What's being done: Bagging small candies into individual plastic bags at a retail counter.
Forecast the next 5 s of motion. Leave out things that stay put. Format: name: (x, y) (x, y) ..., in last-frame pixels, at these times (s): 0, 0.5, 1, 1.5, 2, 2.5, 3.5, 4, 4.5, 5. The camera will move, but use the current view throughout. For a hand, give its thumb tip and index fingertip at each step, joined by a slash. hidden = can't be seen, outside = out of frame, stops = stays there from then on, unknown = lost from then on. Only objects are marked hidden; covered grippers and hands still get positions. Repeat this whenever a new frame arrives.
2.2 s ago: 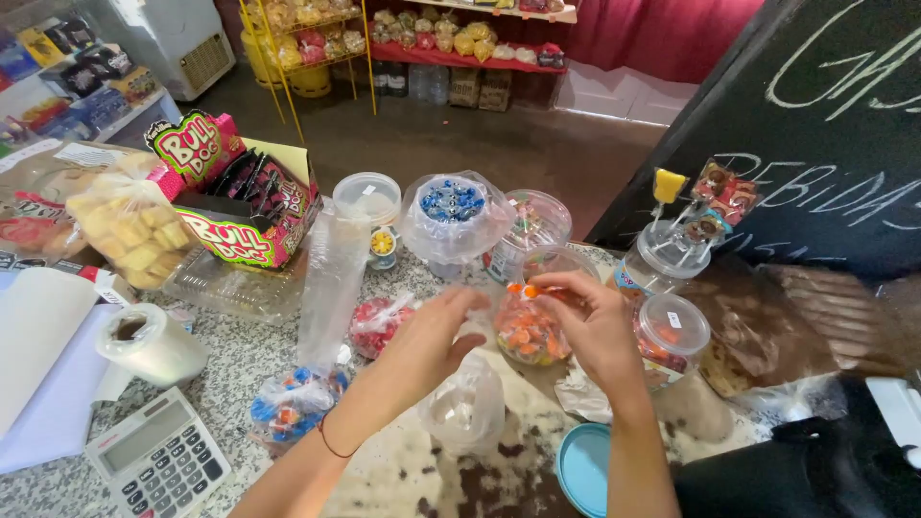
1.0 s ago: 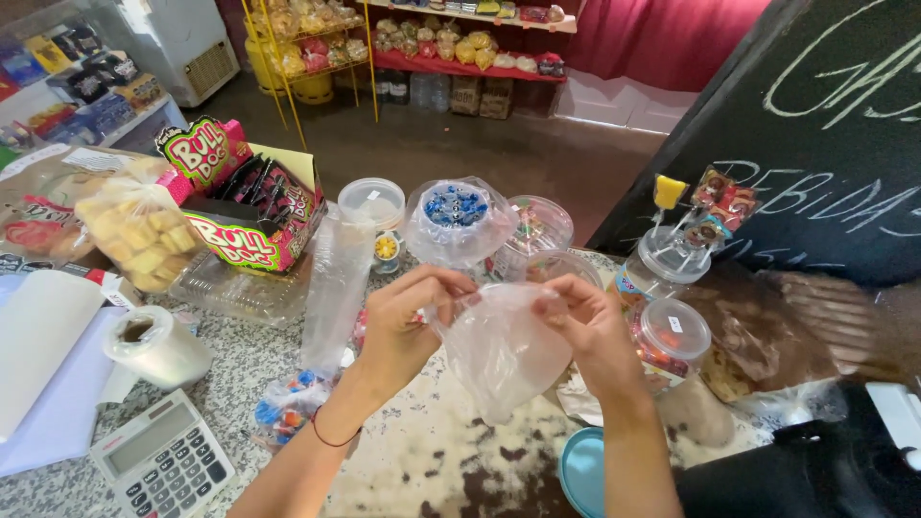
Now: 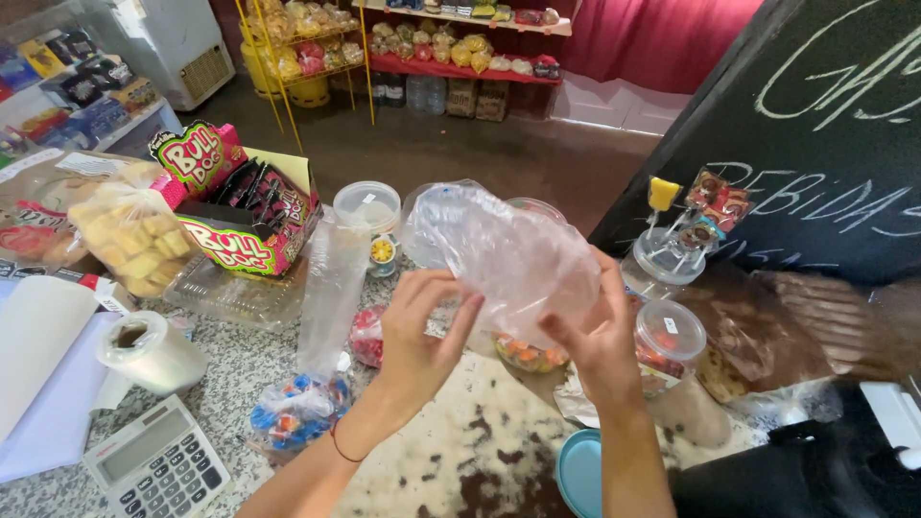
empty clear plastic bag: (507, 266) (453, 298) (487, 271) (498, 262) (476, 321) (508, 274) (515, 251) (486, 294) (491, 253) (488, 282)
left hand: (482, 297)/(475, 296) (366, 242)/(383, 259) (392, 243)/(397, 265) (406, 309)/(445, 246) (464, 319)/(449, 345) (384, 249)/(400, 261) (471, 374)/(474, 272) (490, 314)/(495, 302) (436, 263)/(433, 258) (420, 259)/(397, 219)
right hand: (528, 317)/(574, 246) (570, 284)/(577, 262) (552, 307)/(551, 317) (590, 289)/(594, 298) (521, 336)/(528, 275) (640, 277)/(610, 295) (631, 273)/(608, 276) (586, 265)/(594, 243) (599, 269)/(607, 258) (579, 282)/(600, 292)

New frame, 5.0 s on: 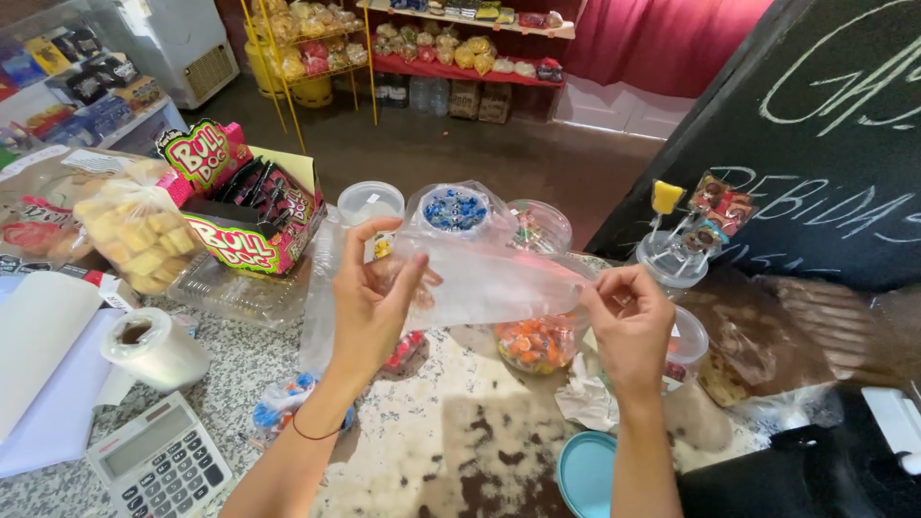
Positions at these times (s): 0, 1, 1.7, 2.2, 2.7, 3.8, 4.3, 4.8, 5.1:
empty clear plastic bag: (492, 283) (483, 304) (499, 360) (535, 318) (526, 274) (511, 264) (516, 251) (535, 250) (535, 257)
left hand: (425, 260)/(401, 221) (393, 240)/(389, 221) (493, 332)/(497, 333) (447, 291)/(447, 302) (499, 313)/(500, 312) (490, 318)/(407, 221) (448, 265)/(436, 263) (432, 264)/(416, 256) (406, 242)/(423, 241)
right hand: (581, 284)/(602, 295) (578, 294)/(600, 289) (552, 295)/(562, 276) (638, 265)/(663, 249) (636, 267)/(643, 263) (622, 274)/(627, 258) (613, 266)/(616, 279) (636, 271)/(625, 270) (633, 265)/(618, 269)

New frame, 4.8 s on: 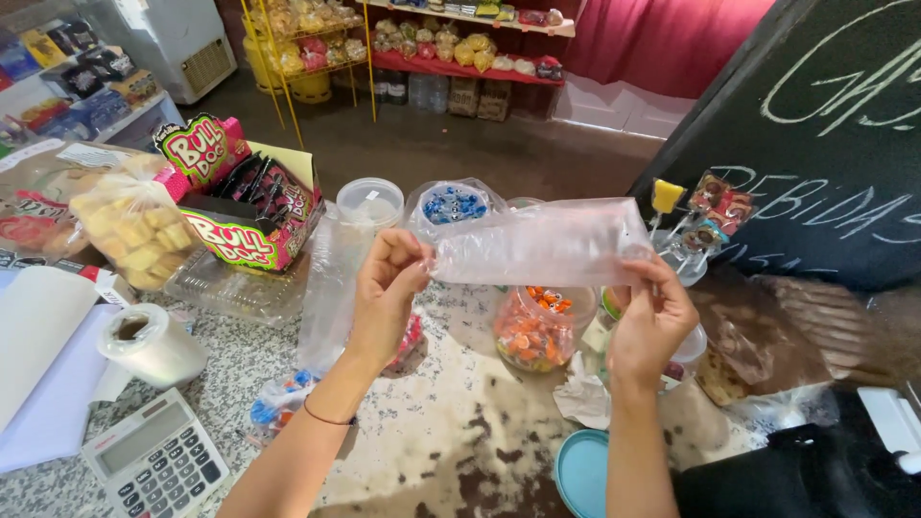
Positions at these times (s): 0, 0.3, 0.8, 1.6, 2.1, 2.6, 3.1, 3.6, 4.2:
empty clear plastic bag: (535, 248) (535, 255) (535, 276) (479, 356) (470, 328) (449, 304) (459, 213) (528, 246) (542, 270)
left hand: (432, 261)/(416, 253) (406, 239)/(422, 238) (379, 232)/(363, 226) (448, 266)/(447, 266) (420, 248)/(420, 253) (390, 231)/(387, 234) (319, 243)/(337, 255) (429, 284)/(419, 291) (443, 290)/(428, 289)
right hand: (636, 270)/(625, 269) (634, 264)/(618, 268) (631, 264)/(635, 260) (513, 337)/(507, 311) (504, 327)/(514, 302) (524, 323)/(515, 307) (605, 311)/(522, 243) (601, 271)/(599, 268) (647, 257)/(630, 242)

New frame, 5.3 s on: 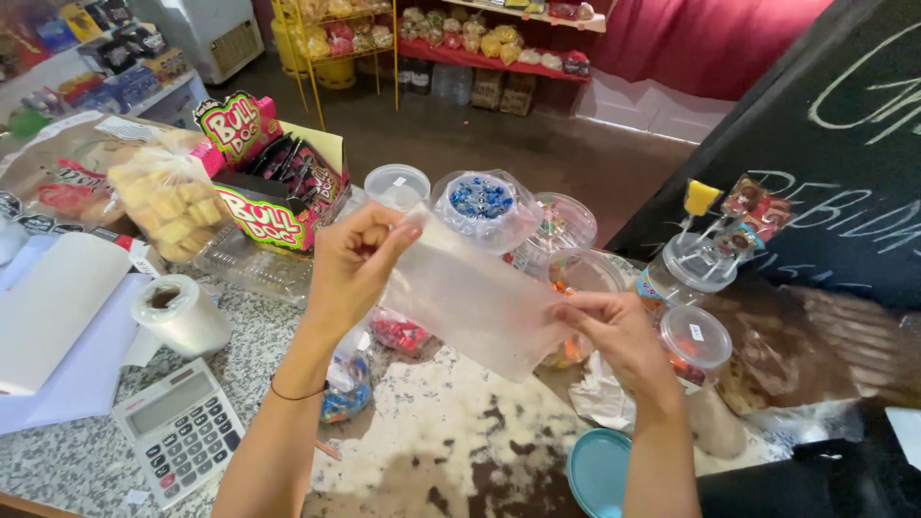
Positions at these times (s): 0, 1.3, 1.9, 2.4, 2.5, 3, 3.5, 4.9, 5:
empty clear plastic bag: (475, 298) (338, 265) (352, 266) (358, 291) stops
plastic bag of red candies: (403, 331) (403, 331) (374, 323) (435, 371) (439, 379) (449, 363) (445, 373) (448, 371) (450, 365)
left hand: (416, 231)/(413, 234) (337, 326)/(341, 308) (366, 311)/(381, 283) (394, 339)/(398, 314) (411, 333)/(416, 320) (432, 348)/(444, 344) (453, 364)/(453, 354) (451, 357)/(446, 354) (458, 351)/(469, 340)
right hand: (553, 310)/(546, 305) (341, 315)/(333, 269) (373, 344)/(391, 292) (434, 403)/(464, 358) (448, 406)/(465, 366) (467, 351)/(466, 361) (474, 370)/(482, 369) (497, 381)/(494, 382) (483, 379)/(493, 383)

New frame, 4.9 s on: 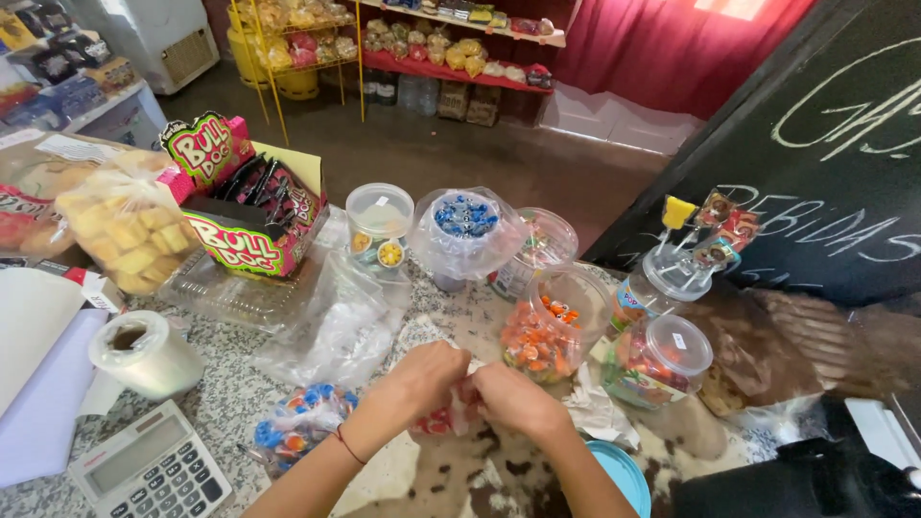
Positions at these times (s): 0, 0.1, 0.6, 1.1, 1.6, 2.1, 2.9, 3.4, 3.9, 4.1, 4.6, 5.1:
plastic bag of red candies: (449, 409) (452, 403) (468, 393) (472, 397) (477, 406) (468, 382) (488, 380) (507, 389) (490, 392) (479, 383) (470, 385) (485, 387)
left hand: (443, 386)/(438, 384) (450, 379)/(461, 368) (453, 366)/(459, 343) (464, 366)/(475, 345) (465, 387)/(469, 378) (427, 350)/(442, 335) (430, 313)/(437, 310) (477, 407)/(477, 392) (475, 399)/(474, 393) (462, 379)/(463, 365) (448, 370)/(464, 357) (480, 332)/(486, 316)
right hand: (492, 408)/(488, 410) (477, 408)/(488, 411) (492, 407)/(502, 407) (486, 392)/(492, 387) (487, 405)/(488, 389) (504, 389)/(513, 381) (523, 368)/(517, 358) (539, 353)/(509, 347) (505, 396)/(487, 392) (492, 406)/(470, 364) (469, 379)/(469, 366) (498, 353)/(477, 346)

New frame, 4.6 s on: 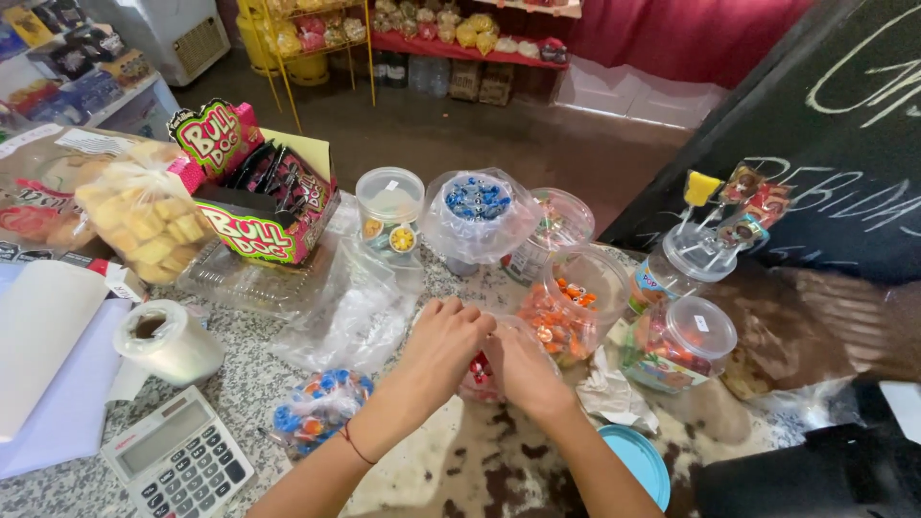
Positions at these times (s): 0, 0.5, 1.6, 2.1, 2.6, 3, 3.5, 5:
plastic bag of red candies: (484, 368) (494, 374) (518, 366) (509, 362) (501, 366) stops
red wrapped candy: hidden hidden (591, 264) (562, 285) hidden hidden hidden hidden
left hand: (461, 354)/(478, 340) (492, 315)/(499, 298) (515, 345)/(529, 336) (491, 366)/(499, 358) (495, 370)/(495, 362) (491, 346)/(507, 338) (488, 292)/(478, 275) (491, 356)/(488, 355)
right hand: (483, 362)/(483, 349) (511, 336)/(490, 329) (613, 274)/(598, 270) (569, 291)/(559, 283) (547, 301)/(540, 291) (539, 305)/(530, 297) (524, 312)/(515, 292) (562, 290)/(553, 288)

